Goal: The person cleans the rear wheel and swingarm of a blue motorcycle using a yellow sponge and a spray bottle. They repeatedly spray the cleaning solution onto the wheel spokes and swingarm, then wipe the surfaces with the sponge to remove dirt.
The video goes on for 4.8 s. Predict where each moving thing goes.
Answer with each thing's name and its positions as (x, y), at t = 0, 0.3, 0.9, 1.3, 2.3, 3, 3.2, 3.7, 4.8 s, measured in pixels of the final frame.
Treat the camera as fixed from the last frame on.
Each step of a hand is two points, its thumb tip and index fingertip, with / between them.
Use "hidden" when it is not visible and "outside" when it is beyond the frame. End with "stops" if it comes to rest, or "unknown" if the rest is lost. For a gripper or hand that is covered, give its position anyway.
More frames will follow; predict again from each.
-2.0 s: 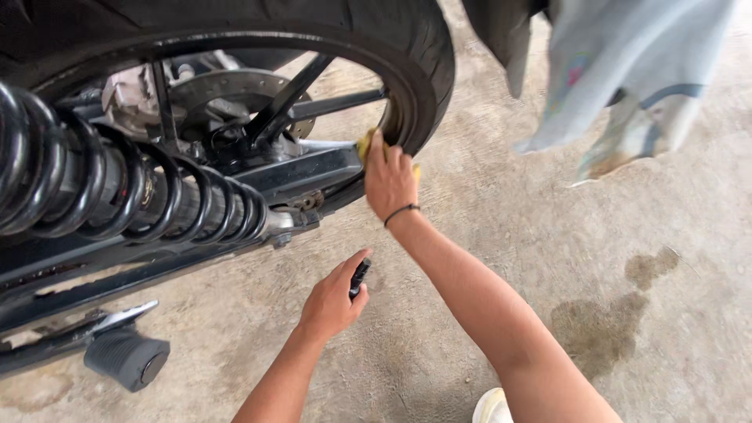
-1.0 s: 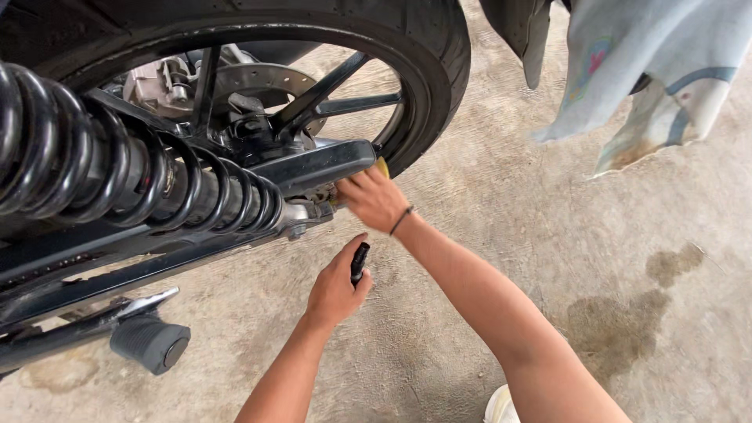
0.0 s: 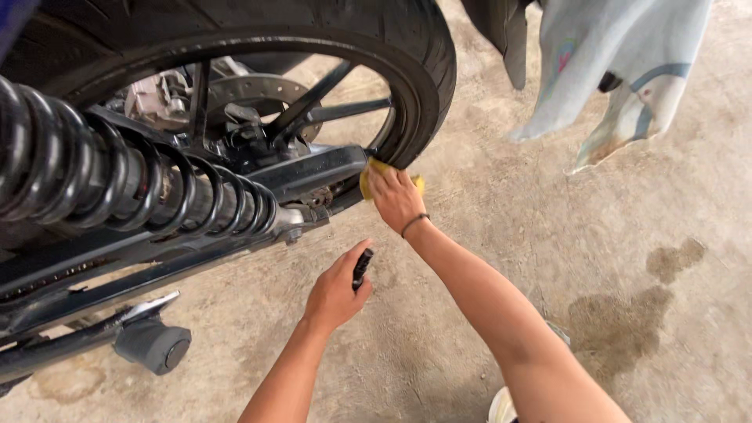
yellow sponge: (381, 180) (380, 181) (368, 192) (341, 230) (362, 217) (324, 113) (371, 193) (349, 195) (380, 244)
small black spray bottle: (361, 270) (332, 261) (328, 265) (322, 269) (325, 283) (338, 281) (335, 278) (324, 284) (333, 260)
left hand: (366, 280)/(364, 240) (344, 267)/(333, 227) (341, 269)/(331, 228) (334, 271)/(324, 232) (335, 288)/(328, 247) (345, 287)/(341, 249) (343, 282)/(339, 245) (333, 288)/(329, 249) (343, 264)/(338, 225)
right hand: (380, 194)/(369, 170) (371, 190)/(360, 173) (365, 209)/(355, 195) (354, 233)/(348, 224) (367, 220)/(361, 206) (346, 195)/(332, 169) (347, 206)/(344, 196) (346, 218)/(341, 207) (383, 229)/(361, 223)

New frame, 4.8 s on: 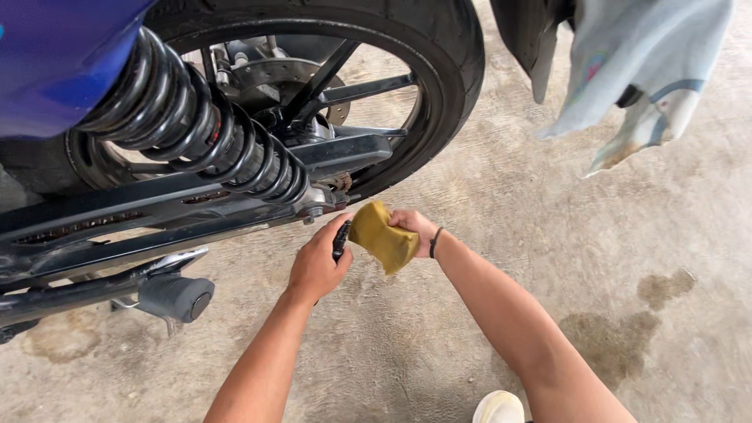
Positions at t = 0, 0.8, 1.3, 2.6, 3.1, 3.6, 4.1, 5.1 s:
yellow sponge: (383, 236) (461, 280) (394, 179) (405, 157) (394, 187) (381, 177) (397, 161) (362, 195)
small black spray bottle: (340, 243) (388, 210) (343, 248) (322, 257) (312, 252) (308, 255) (317, 248) (323, 249)
left hand: (349, 248)/(347, 211) (394, 183)/(367, 156) (357, 233)/(342, 211) (330, 263)/(323, 221) (323, 258)/(310, 221) (317, 263)/(305, 224) (326, 254)/(314, 220) (332, 252)/(323, 222)
right hand: (387, 221)/(366, 216) (464, 266)/(443, 260) (410, 193)/(389, 175) (372, 155)/(371, 152) (392, 206)/(385, 188) (383, 200)/(373, 179) (391, 190)/(387, 169) (361, 215)/(356, 195)

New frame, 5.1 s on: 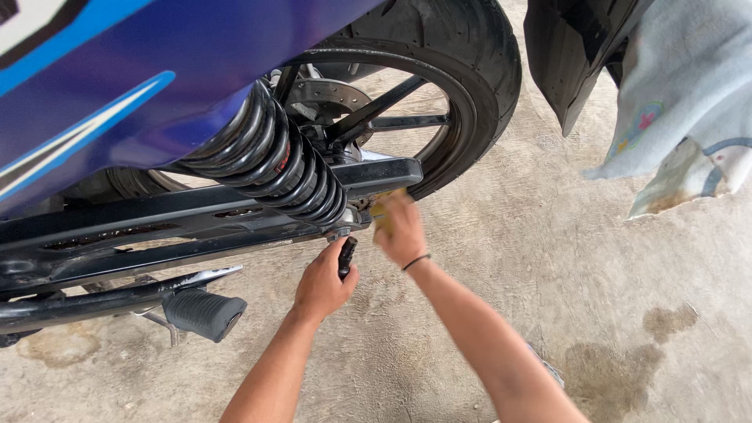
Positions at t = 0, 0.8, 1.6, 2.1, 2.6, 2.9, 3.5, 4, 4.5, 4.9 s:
yellow sponge: (385, 208) (394, 160) (413, 159) (413, 169) (425, 149) (392, 137) (385, 192) (413, 196) (428, 142) (410, 190)
small black spray bottle: (345, 261) (379, 274) (378, 277) (374, 282) (385, 281) (374, 280) (362, 276) (355, 291) (364, 279) (357, 274)
left hand: (355, 265)/(347, 233) (383, 283)/(388, 242) (386, 284)/(388, 244) (382, 289)/(384, 248) (393, 286)/(395, 245) (384, 286)/(382, 245) (370, 283)/(368, 245) (358, 301)/(364, 263) (368, 288)/(374, 246) (360, 285)/(364, 243)
right hand: (382, 228)/(379, 207) (393, 199)/(384, 182) (400, 188)/(389, 171) (399, 189)/(398, 170) (417, 184)/(409, 162) (395, 175)/(399, 144) (394, 211)/(381, 195) (384, 207)/(376, 192) (418, 174)/(415, 162) (412, 212)/(411, 199)

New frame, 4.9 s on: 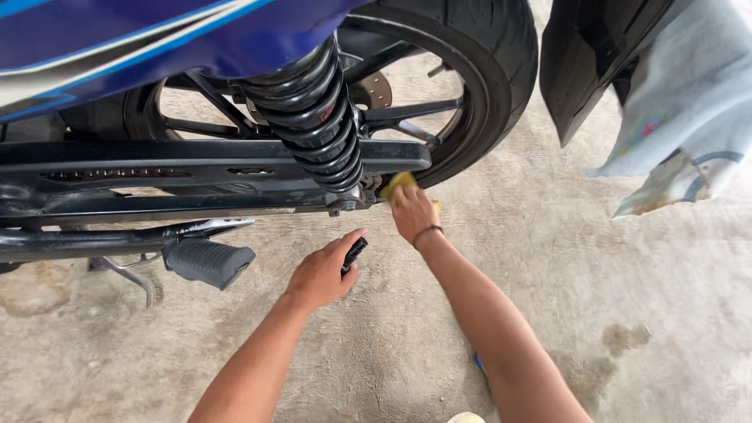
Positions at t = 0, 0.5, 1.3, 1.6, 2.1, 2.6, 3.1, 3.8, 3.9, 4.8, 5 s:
yellow sponge: (404, 188) (397, 180) (420, 178) (429, 177) (432, 179) (410, 191) (444, 235) (481, 278) (482, 281) (422, 138) (443, 182)
small black spray bottle: (351, 257) (348, 248) (362, 255) (363, 247) (364, 240) (372, 246) (408, 220) (440, 190) (440, 189) (388, 241) (381, 243)
left hand: (353, 268)/(361, 228) (350, 258)/(356, 218) (361, 266)/(371, 228) (367, 258)/(371, 215) (366, 254)/(372, 215) (374, 259)/(385, 219) (412, 234)/(420, 193) (453, 167)/(438, 140) (452, 168)/(437, 140) (392, 250)/(396, 211) (387, 250)/(389, 210)
right hand: (404, 209)/(404, 197) (385, 212)/(388, 212) (409, 154)/(409, 142) (426, 187)/(412, 169) (425, 187)/(421, 177) (413, 215)/(404, 197) (467, 231)/(442, 211) (498, 269)/(474, 261) (501, 271)/(478, 265) (408, 155)/(415, 131) (410, 181)/(412, 167)

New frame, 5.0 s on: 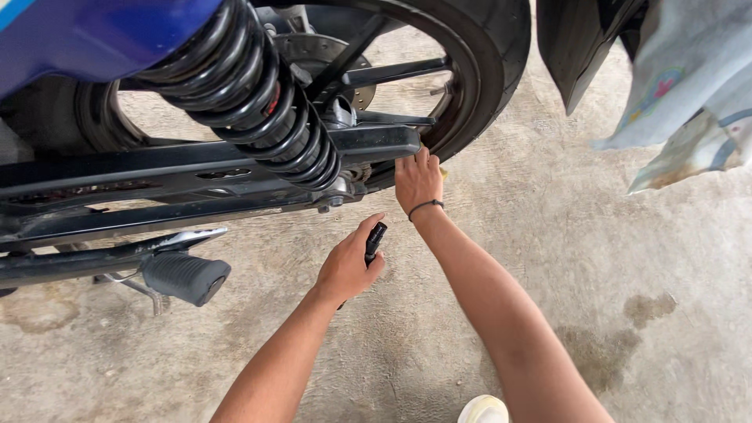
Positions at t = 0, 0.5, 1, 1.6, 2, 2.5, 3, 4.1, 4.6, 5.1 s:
yellow sponge: (439, 172) (423, 169) (396, 170) (414, 179) (374, 195) (412, 177) (428, 156) hidden (406, 245) (459, 259)
small black spray bottle: (372, 246) (366, 262) (369, 255) (357, 249) (347, 247) (364, 261) (392, 263) (354, 262) (369, 230) (400, 202)
left hand: (380, 253)/(379, 210) (370, 272)/(375, 229) (372, 266)/(377, 223) (365, 257)/(365, 214) (358, 254)/(354, 212) (366, 269)/(373, 231) (393, 273)/(403, 233) (359, 271)/(361, 229) (373, 236)/(374, 201) (408, 172)/(380, 150)
right hand: (404, 172)/(405, 157) (386, 163)/(385, 149) (388, 187)/(386, 166) (412, 194)/(407, 177) (372, 222)/(357, 214) (371, 178)/(377, 160) (422, 188)/(421, 164) (371, 207)/(368, 192) (405, 251)/(398, 233) (466, 254)/(452, 236)

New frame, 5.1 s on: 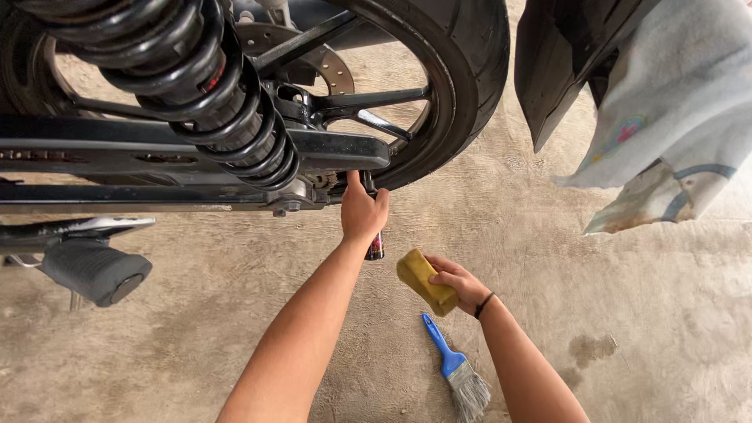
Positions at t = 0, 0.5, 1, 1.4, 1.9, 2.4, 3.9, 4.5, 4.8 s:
yellow sponge: (425, 282) (406, 253) (355, 189) (342, 200) (344, 216) (373, 136) (357, 223) (340, 224) (386, 208)
small black spray bottle: (371, 217) (357, 218) (298, 265) (311, 264) (304, 262) (316, 269) (322, 274) (314, 276) (311, 249)
left hand: (383, 188)/(357, 162) (373, 190)/(353, 158) (312, 266)/(312, 223) (314, 275)/(323, 232) (308, 273)/(317, 229) (318, 281)/(329, 241) (320, 290)/(336, 247) (310, 291)/(327, 255) (313, 260)/(324, 219)
right hand: (433, 278)/(421, 258) (410, 264)/(407, 231) (354, 210)/(349, 186) (344, 215)/(339, 204) (351, 222)/(335, 210) (365, 166)/(363, 146) (364, 223)/(354, 217) (353, 242)/(338, 227) (397, 206)/(388, 180)

